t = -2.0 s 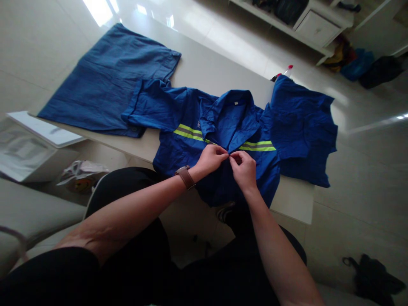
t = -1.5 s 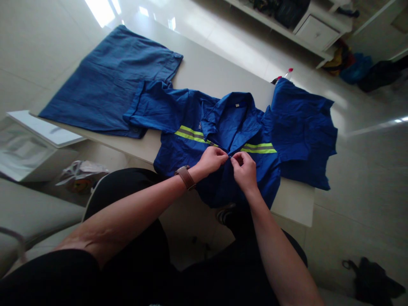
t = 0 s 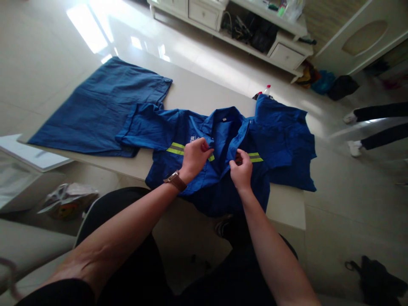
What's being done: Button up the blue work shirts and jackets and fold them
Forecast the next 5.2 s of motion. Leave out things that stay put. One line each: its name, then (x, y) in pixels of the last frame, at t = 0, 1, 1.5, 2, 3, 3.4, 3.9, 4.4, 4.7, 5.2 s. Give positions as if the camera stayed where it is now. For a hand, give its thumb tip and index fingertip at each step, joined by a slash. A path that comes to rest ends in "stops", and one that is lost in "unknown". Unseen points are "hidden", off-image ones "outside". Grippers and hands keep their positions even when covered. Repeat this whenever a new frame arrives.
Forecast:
royal blue work shirt with reflective stripes: (214, 162) (213, 164) (213, 164) (213, 165) (212, 169) stops
left hand: (213, 149)/(208, 151) (218, 154)/(222, 155) (220, 157)/(224, 157) (221, 157)/(223, 155) (218, 170)/(224, 163) (216, 158)/(212, 164) (215, 159)/(217, 160) (222, 147)/(227, 147) stops
right hand: (233, 161)/(233, 151) (226, 166)/(221, 155) (226, 157)/(225, 157) (224, 157)/(225, 157) (229, 156)/(231, 153) (231, 160)/(230, 153) (231, 161)/(229, 153) (231, 161)/(229, 150) (229, 160)/(227, 150) (231, 151)/(226, 151)

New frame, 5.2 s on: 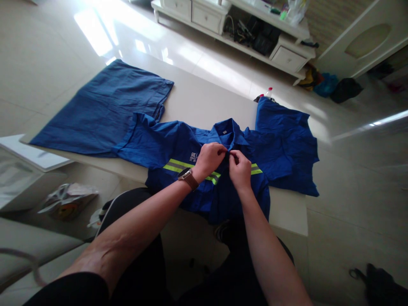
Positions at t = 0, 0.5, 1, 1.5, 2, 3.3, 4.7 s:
royal blue work shirt with reflective stripes: (214, 172) (213, 172) (213, 172) (213, 173) (213, 173) (214, 184) (216, 192)
left hand: (223, 152)/(228, 152) (225, 154)/(228, 152) (223, 154)/(226, 152) (221, 154)/(226, 148) (215, 152)/(217, 152) (166, 140)/(167, 141) outside
right hand: (231, 154)/(226, 154) (229, 155)/(225, 154) (228, 156)/(227, 155) (232, 150)/(232, 154) (227, 162)/(225, 162) (283, 140)/(282, 139) outside

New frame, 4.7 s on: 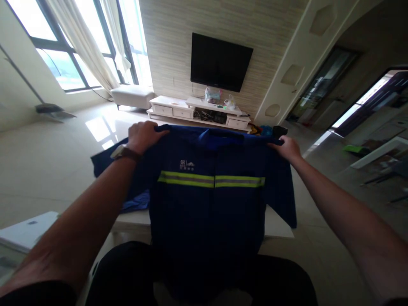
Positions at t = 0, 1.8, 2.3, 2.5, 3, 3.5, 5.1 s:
royal blue work shirt with reflective stripes: (210, 204) (198, 194) (197, 196) (201, 198) (199, 196) (199, 194) (207, 214)
left hand: (168, 133)/(156, 134) (218, 222)/(219, 224) (201, 211)/(202, 214) (179, 184)/(178, 182) (150, 176)/(153, 178) (166, 164)/(163, 160) (164, 226)/(163, 230)

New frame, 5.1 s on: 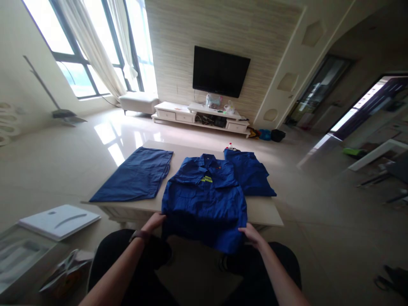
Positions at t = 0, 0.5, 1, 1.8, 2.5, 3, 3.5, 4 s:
royal blue work shirt with reflective stripes: (205, 202) (207, 216) (203, 192) (198, 191) (214, 201) (260, 150) (246, 173) (249, 173)
right hand: (237, 225)/(238, 223) (269, 235)/(270, 227) (259, 178)/(257, 177) (231, 198)/(234, 198) (277, 181)/(277, 179) (282, 170)/(285, 170) (242, 193)/(241, 196) (232, 206)/(233, 205)

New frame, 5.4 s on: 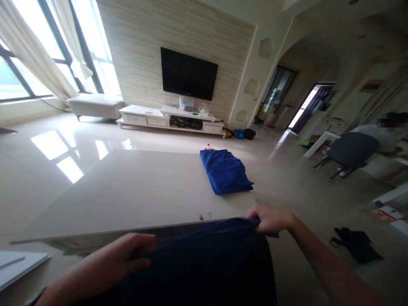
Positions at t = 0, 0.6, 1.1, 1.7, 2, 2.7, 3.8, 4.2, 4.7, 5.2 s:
gray-blue work shirt with chest pockets: (201, 259) (166, 93) (170, 176) (173, 186) (175, 188) (177, 186) (176, 181) stops
right hand: (255, 232)/(252, 231) (241, 63)/(240, 64) (216, 195)/(211, 190) (180, 224)/(180, 219) (179, 224)/(178, 221) (182, 213)/(180, 215) (182, 191)/(186, 197) (181, 195)/(182, 198) stops

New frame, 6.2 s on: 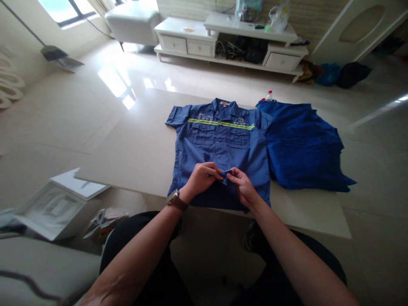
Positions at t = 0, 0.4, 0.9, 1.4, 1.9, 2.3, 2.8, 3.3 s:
left hand: (216, 175)/(224, 180) (216, 175)/(223, 180) (216, 174)/(222, 179) (219, 174)/(223, 179) (218, 172)/(222, 178) (217, 174)/(223, 180) (217, 175)/(222, 182) (215, 182)/(222, 190)

